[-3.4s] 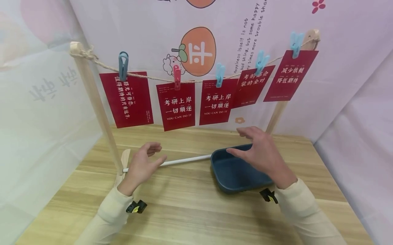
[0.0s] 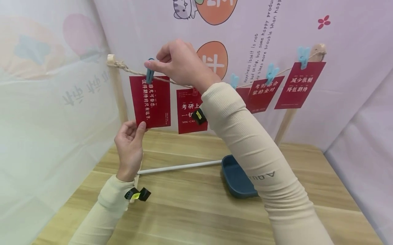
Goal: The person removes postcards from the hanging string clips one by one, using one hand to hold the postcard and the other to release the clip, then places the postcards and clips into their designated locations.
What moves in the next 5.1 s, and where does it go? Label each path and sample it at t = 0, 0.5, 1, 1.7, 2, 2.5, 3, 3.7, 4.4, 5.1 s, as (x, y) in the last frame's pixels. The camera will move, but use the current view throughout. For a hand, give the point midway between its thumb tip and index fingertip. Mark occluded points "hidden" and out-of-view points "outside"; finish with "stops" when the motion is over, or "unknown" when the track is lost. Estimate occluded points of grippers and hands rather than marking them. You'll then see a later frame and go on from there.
red postcard with sideways text: (151, 102) (151, 102) (151, 102) (151, 104) (153, 105) (157, 108) (157, 111) (157, 117) (158, 122) (160, 126)
dark teal clothespin: (150, 71) (149, 72) (150, 71) (157, 64) (163, 62) (173, 61) (183, 63) (202, 79) (224, 103) (233, 123)
left hand: (147, 122) (146, 122) (145, 122) (145, 124) (147, 125) (151, 125) (152, 128) (153, 133) (154, 136) (156, 140)
right hand: (153, 67) (150, 67) (149, 64) (158, 56) (163, 57) (175, 57) (185, 59) (204, 73) (228, 98) (236, 120)

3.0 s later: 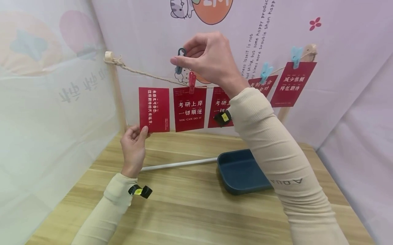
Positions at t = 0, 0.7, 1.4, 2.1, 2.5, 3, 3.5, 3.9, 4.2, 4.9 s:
red postcard with sideways text: (154, 110) (154, 115) (155, 120) (157, 125) (157, 127) (158, 130) (160, 133) (160, 135) (160, 137) (159, 140)
dark teal clothespin: (180, 61) (198, 77) (220, 101) (229, 121) (231, 135) (232, 143) (232, 151) (229, 157) (229, 161) (228, 168)
left hand: (149, 126) (149, 131) (151, 134) (153, 138) (152, 139) (153, 141) (155, 144) (156, 145) stops
right hand: (182, 58) (200, 72) (224, 96) (231, 118) (232, 132) (232, 141) (232, 151) (231, 157) (231, 162) (232, 171)

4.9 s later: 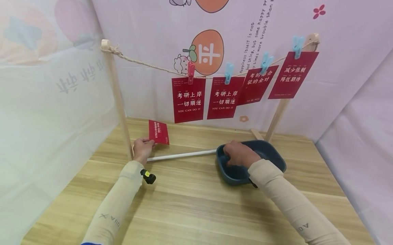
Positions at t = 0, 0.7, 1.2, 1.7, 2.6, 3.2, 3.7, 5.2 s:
red postcard with sideways text: (158, 133) (156, 135) (155, 137) (156, 139) (164, 148) stops
dark teal clothespin: (227, 160) hidden hidden hidden (229, 168) stops
left hand: (156, 139) (155, 140) (154, 146) (155, 146) (164, 140) (167, 135) (171, 133) (176, 127)
right hand: (230, 163) (228, 164) (228, 164) (229, 164) (225, 156) (225, 146) (226, 142) (227, 131)

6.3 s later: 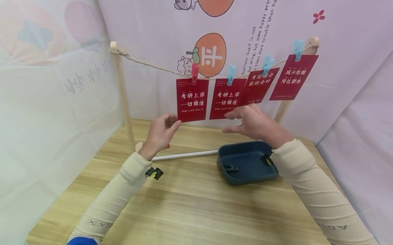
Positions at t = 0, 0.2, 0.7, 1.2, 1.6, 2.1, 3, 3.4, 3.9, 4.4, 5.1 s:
red clothespin: (195, 74) (195, 74) (195, 74) (195, 74) (195, 74) (195, 74) (195, 74) (195, 75) (194, 76) (197, 72) (201, 64)
right hand: (227, 124) (226, 123) (222, 114) (219, 101) (214, 89) (208, 76) (196, 69) (195, 69) (196, 71) (200, 64) (204, 55)

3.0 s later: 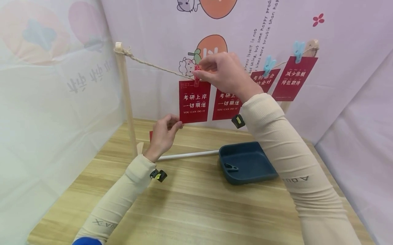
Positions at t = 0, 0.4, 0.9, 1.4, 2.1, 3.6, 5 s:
red YOU CAN DO IT postcard: (195, 101) (195, 101) (195, 102) (195, 101) (194, 101) (191, 103) (187, 109)
red clothespin: (197, 76) (197, 76) (197, 77) (200, 73) (204, 66) (223, 82) (237, 111)
right hand: (199, 71) (198, 71) (198, 73) (203, 66) (207, 58) (226, 80) (240, 109)

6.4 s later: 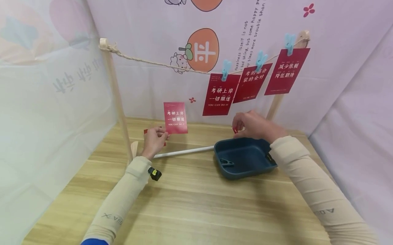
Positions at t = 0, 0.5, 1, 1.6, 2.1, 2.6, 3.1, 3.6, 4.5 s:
red YOU CAN DO IT postcard: (176, 118) (175, 122) (176, 125) (177, 128) (177, 132) (177, 134) stops
red clothespin: (236, 131) (237, 138) (238, 146) (238, 155) (234, 160) (234, 162) (235, 164) (239, 167) (239, 167)
left hand: (171, 132) (171, 135) (173, 137) (175, 139) (175, 141) (175, 144) (174, 145) (174, 143) (178, 134)
right hand: (237, 134) (238, 143) (240, 152) (240, 160) (239, 165) (239, 166) (239, 167) (237, 164) (233, 140)

